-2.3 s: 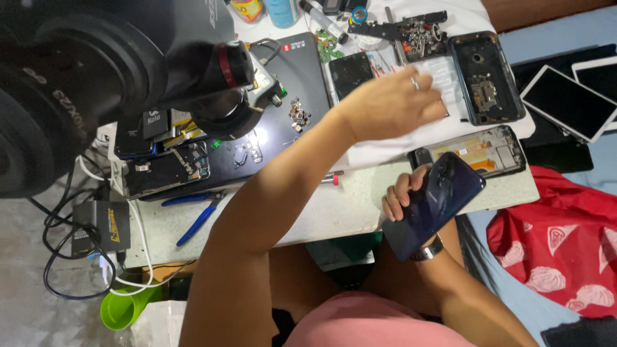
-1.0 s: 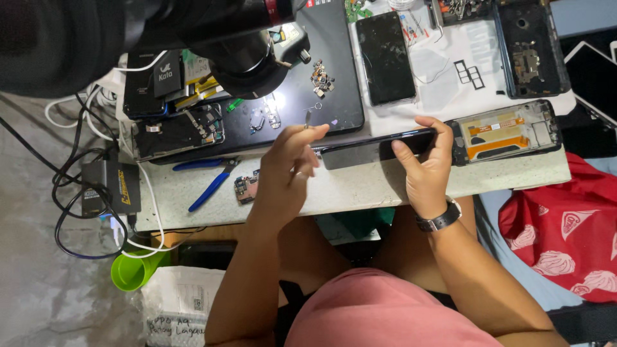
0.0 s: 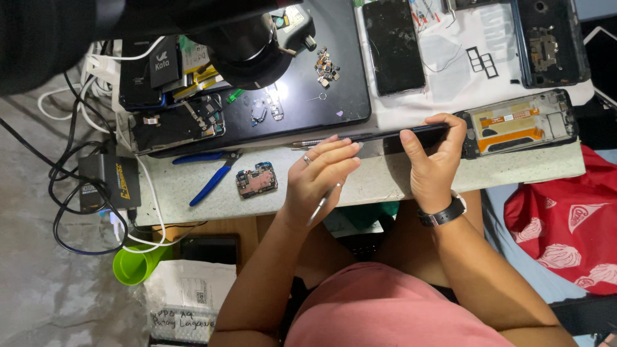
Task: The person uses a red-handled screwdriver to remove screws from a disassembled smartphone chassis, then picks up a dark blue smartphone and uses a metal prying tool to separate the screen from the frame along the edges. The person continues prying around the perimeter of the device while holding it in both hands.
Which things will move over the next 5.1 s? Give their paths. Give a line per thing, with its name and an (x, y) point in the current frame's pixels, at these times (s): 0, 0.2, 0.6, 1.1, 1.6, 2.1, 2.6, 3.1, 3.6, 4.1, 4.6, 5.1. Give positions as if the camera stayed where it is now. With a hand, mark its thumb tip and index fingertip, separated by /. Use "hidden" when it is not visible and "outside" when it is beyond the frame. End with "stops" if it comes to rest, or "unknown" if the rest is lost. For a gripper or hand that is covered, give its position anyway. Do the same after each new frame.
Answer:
thin flat metal prying tool: (323, 202) (324, 208) (325, 207) (324, 204) (328, 201) (325, 175) (319, 149) (332, 208) (347, 204) (291, 168) (326, 201) (330, 188)
left hand: (346, 168)/(356, 162) (349, 164)/(358, 162) (349, 168)/(359, 164) (345, 167)/(357, 163) (350, 163)/(359, 162) (355, 161)/(357, 159) (352, 148)/(355, 142) (358, 165)/(362, 161) (366, 156)/(366, 150) (329, 153)/(321, 147) (349, 168)/(356, 161) (354, 163)/(356, 159)
right hand: (403, 134)/(431, 120) (402, 135)/(430, 122) (403, 136)/(430, 125) (404, 137)/(431, 128) (402, 139)/(430, 131) (403, 141)/(432, 131) (401, 138)/(431, 128) (401, 138)/(430, 130) (398, 141)/(428, 133) (404, 140)/(434, 133) stops

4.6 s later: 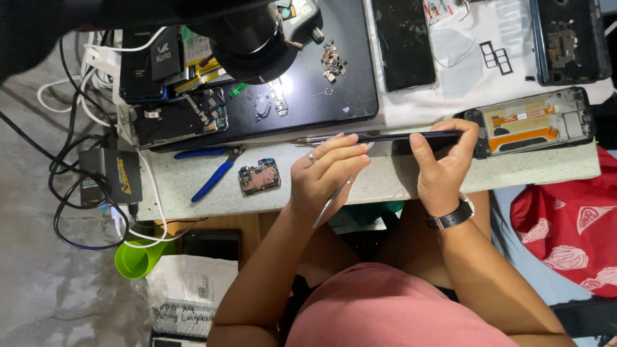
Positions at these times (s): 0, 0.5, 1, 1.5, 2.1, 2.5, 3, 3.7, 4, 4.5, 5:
thin flat metal prying tool: (332, 200) (336, 187) (345, 159) (352, 218) (354, 211) (351, 215) (326, 176) (330, 193) (336, 180) (366, 214) (295, 167)
left hand: (355, 165)/(364, 159) (361, 160)/(363, 157) (360, 151)/(365, 150) (372, 160)/(372, 158) (370, 157)/(371, 156) (372, 160)/(372, 156) (350, 150)/(362, 150) (359, 158)/(365, 152) (360, 153)/(366, 152) (374, 160)/(374, 152) (321, 148)/(318, 141)

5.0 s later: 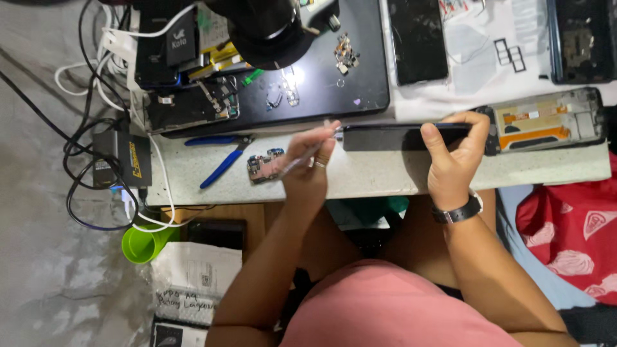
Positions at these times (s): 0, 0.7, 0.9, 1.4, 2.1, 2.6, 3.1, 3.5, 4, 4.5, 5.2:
dark blue smartphone: (405, 128) (414, 133) (419, 123) (436, 141) (422, 139) (421, 138) (418, 133) (416, 128) (413, 132) (423, 120) (421, 124)
thin flat metal prying tool: (304, 157) (362, 147) (326, 134) (355, 182) (327, 156) (325, 154) (331, 135) (322, 96) (361, 193) (332, 137) (337, 148)
left hand: (330, 140)/(328, 132) (403, 111)/(397, 102) (375, 110)/(369, 94) (400, 153)/(390, 149) (373, 146)/(339, 134) (374, 145)/(343, 140) (375, 131)/(377, 125) (376, 108)/(342, 92) (385, 137)/(373, 152) (370, 133)/(341, 128) (382, 131)/(349, 131)
right hand: (423, 126)/(449, 127) (374, 153)/(438, 96) (383, 148)/(454, 90) (388, 163)/(472, 117) (382, 154)/(468, 111) (381, 154)/(463, 106) (380, 147)/(459, 99) (380, 145)/(458, 98) (379, 148)/(444, 100) (384, 137)/(461, 91) (382, 144)/(461, 98)

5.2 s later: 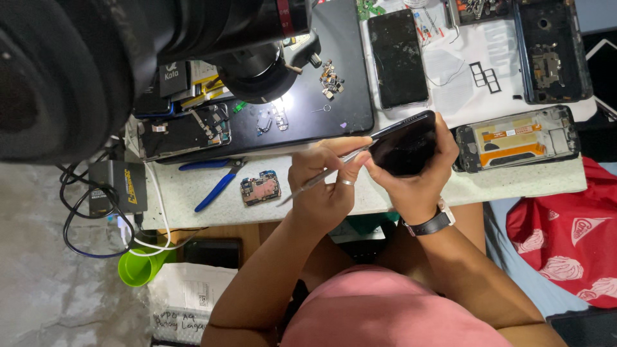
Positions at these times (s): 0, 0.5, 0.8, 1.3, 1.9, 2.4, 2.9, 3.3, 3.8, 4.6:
dark blue smartphone: (403, 145) (407, 146) (406, 146) (403, 151) (392, 147) (449, 159) (443, 173) (444, 172) (439, 172) (442, 179)
thin flat metal prying tool: (323, 174) (345, 198) (341, 196) (328, 172) (337, 165) (322, 158) (331, 168) stops
left hand: (365, 156)/(334, 157) (375, 165)/(353, 181) (374, 163)/(352, 181) (366, 155)/(346, 155) (354, 152)/(350, 146) (310, 177)/(313, 169) (301, 169)/(302, 167) (282, 158)/(285, 157) (287, 159)/(288, 161) (293, 159)/(292, 164)
right hand: (367, 164)/(438, 120) (367, 164)/(440, 122) (369, 165)/(440, 123) (370, 166)/(435, 127) (362, 159)/(422, 120) (400, 172)/(487, 135) (399, 188)/(485, 147) (400, 188)/(485, 145) (395, 188)/(478, 147) (388, 187)/(479, 152)

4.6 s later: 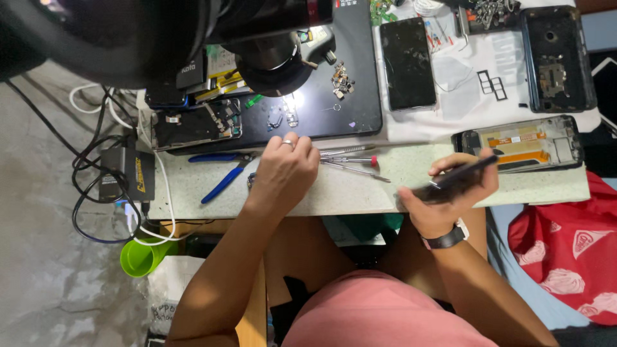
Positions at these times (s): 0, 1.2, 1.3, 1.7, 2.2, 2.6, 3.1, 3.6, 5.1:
dark blue smartphone: (451, 180) (427, 158) (425, 160) (413, 169) (399, 171) stops
knurled metal-handled blade tool: (343, 150) (339, 168) (334, 170) (334, 166) (332, 187) (336, 193) (337, 194) (338, 194) (349, 202)
left hand: (304, 156)/(303, 160) (382, 163)/(380, 152) (375, 165)/(373, 156) (376, 164)/(371, 153) (374, 168)/(365, 163) (378, 173)/(367, 167) (382, 172)/(373, 166) (382, 172)/(373, 167) (388, 175)/(380, 171)
right hand: (397, 187)/(489, 155) (399, 181)/(455, 132) (399, 185)/(453, 134) (395, 195)/(437, 144) (399, 184)/(406, 146) (400, 177)/(405, 149) (403, 177)/(407, 153) (403, 180)/(406, 154) (409, 182)/(404, 156)

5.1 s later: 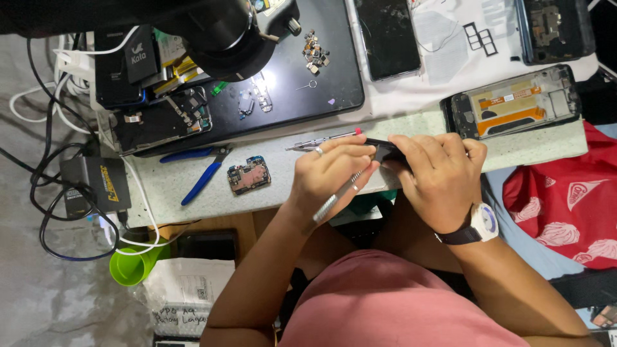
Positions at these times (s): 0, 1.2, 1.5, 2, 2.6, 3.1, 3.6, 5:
dark blue smartphone: (388, 151) (400, 147) (398, 144) (398, 144) (397, 143) (399, 144) (399, 143) (408, 140)
knurled metal-handled blade tool: (335, 197) (316, 207) (314, 194) (307, 181) (327, 220) (321, 200) (298, 159) (348, 194)
left hand: (375, 162)/(366, 160) (364, 175)/(347, 174) (360, 168)/(342, 167) (364, 163)/(342, 160) (368, 162)/(347, 178) (366, 161)/(348, 169) (358, 155)/(334, 151) (393, 162)/(379, 161)
right hand: (400, 165)/(392, 137) (390, 157)/(419, 135) (380, 154)/(404, 134) (378, 154)/(404, 133) (380, 154)/(404, 133) (380, 153)/(405, 134) (378, 155)/(405, 134) (384, 149)/(424, 120)

